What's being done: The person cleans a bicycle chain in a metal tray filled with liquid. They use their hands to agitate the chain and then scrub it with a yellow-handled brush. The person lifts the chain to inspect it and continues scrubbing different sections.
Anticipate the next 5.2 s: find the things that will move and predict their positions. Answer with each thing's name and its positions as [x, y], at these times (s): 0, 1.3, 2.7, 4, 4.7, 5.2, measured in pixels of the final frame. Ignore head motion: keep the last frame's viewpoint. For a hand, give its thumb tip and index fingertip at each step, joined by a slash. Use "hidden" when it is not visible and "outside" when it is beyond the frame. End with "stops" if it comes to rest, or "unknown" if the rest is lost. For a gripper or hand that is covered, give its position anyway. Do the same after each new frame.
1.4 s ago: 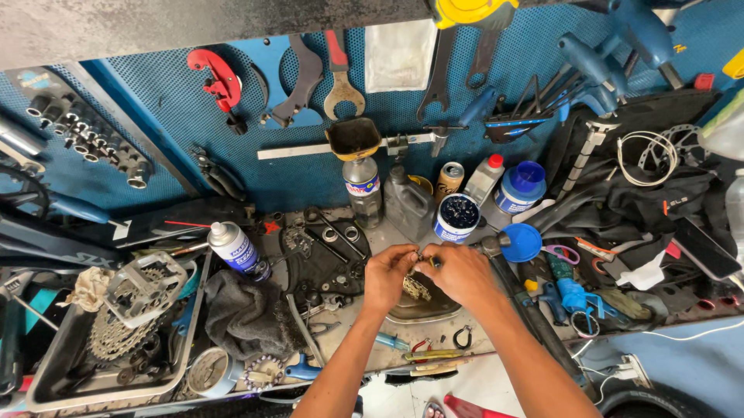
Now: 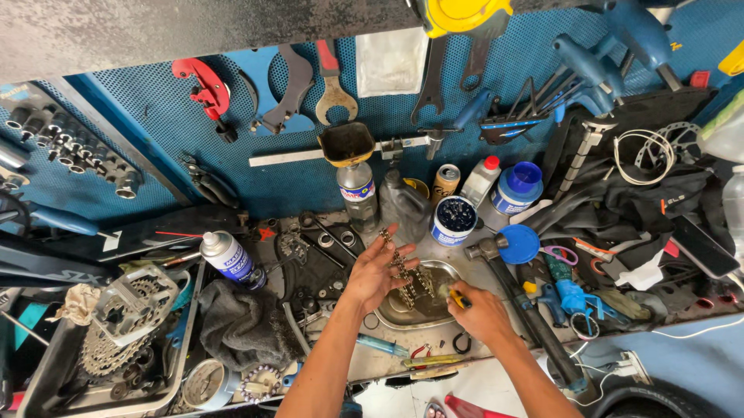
metal bicycle chain: [406, 276] [400, 276] [413, 279] [421, 281] [409, 282] [407, 278]
yellow-handled brush: [457, 297] [443, 310] [442, 317] [435, 304] [457, 295] [441, 303]
left hand: [390, 244]/[396, 230] [371, 238]/[391, 249] [391, 253]/[412, 255] [403, 253]/[416, 255] [392, 244]/[411, 244] [394, 248]/[412, 249]
right hand: [448, 301]/[449, 286] [429, 309]/[428, 289] [429, 311]/[429, 290] [423, 302]/[430, 289] [449, 301]/[443, 280] [431, 304]/[425, 280]

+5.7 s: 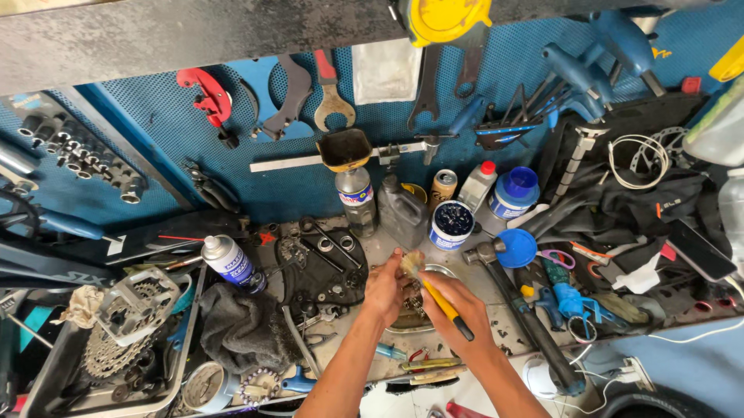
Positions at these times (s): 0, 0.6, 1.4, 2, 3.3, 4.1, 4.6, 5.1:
metal bicycle chain: [410, 295] [413, 283] [407, 271] [408, 281] [418, 293] [411, 288] [407, 281] [403, 272]
yellow-handled brush: [437, 297] [449, 316] [438, 313] [439, 308] [448, 315] [440, 310] [434, 307] [442, 318]
left hand: [399, 249]/[419, 254] [408, 263]/[401, 243] [393, 252]/[413, 257] [401, 249]/[416, 253] [397, 253]/[407, 252] [394, 254]/[411, 259] stops
right hand: [429, 303]/[428, 282] [436, 310]/[431, 286] [429, 311]/[424, 286] [429, 312]/[425, 287] [435, 315]/[436, 302] [427, 309]/[424, 288] [426, 310]/[425, 288] [432, 316]/[430, 295]

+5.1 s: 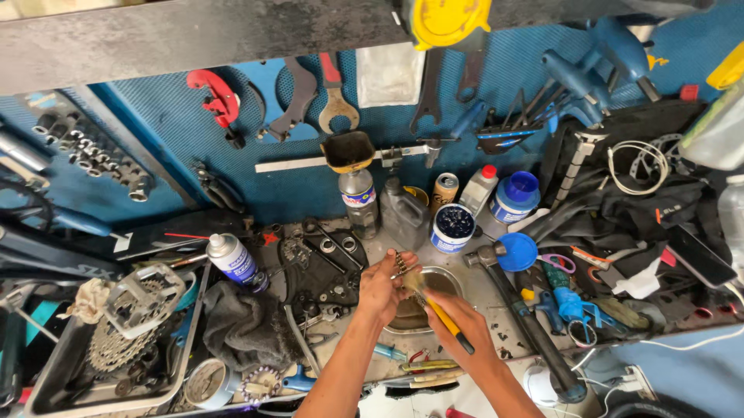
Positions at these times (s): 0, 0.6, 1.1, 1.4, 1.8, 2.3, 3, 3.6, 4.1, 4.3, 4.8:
metal bicycle chain: [402, 269] [414, 283] [416, 287] [423, 289] [417, 284] [412, 288] [403, 275] [401, 276] [414, 287] [411, 286] [417, 290]
yellow-handled brush: [441, 313] [425, 297] [446, 306] [460, 300] [445, 301] [451, 289] [433, 309] [430, 310] [426, 286] [429, 295] [443, 311]
left hand: [393, 251]/[411, 256] [401, 260]/[417, 261] [383, 255]/[400, 255] [391, 255]/[408, 255] [404, 258]/[417, 261] [394, 253]/[408, 264] [389, 249]/[406, 258] [389, 248]/[405, 258] [411, 267]/[424, 269] [404, 263]/[417, 265] [394, 259]/[407, 259]
right hand: [431, 312]/[429, 291] [418, 296]/[421, 282] [431, 304]/[433, 292] [455, 300]/[457, 283] [430, 302]/[433, 289] [439, 292]/[438, 270] [424, 312]/[421, 287] [424, 315]/[419, 290] [416, 287]/[422, 276] [419, 291]/[425, 279] [431, 312]/[436, 302]

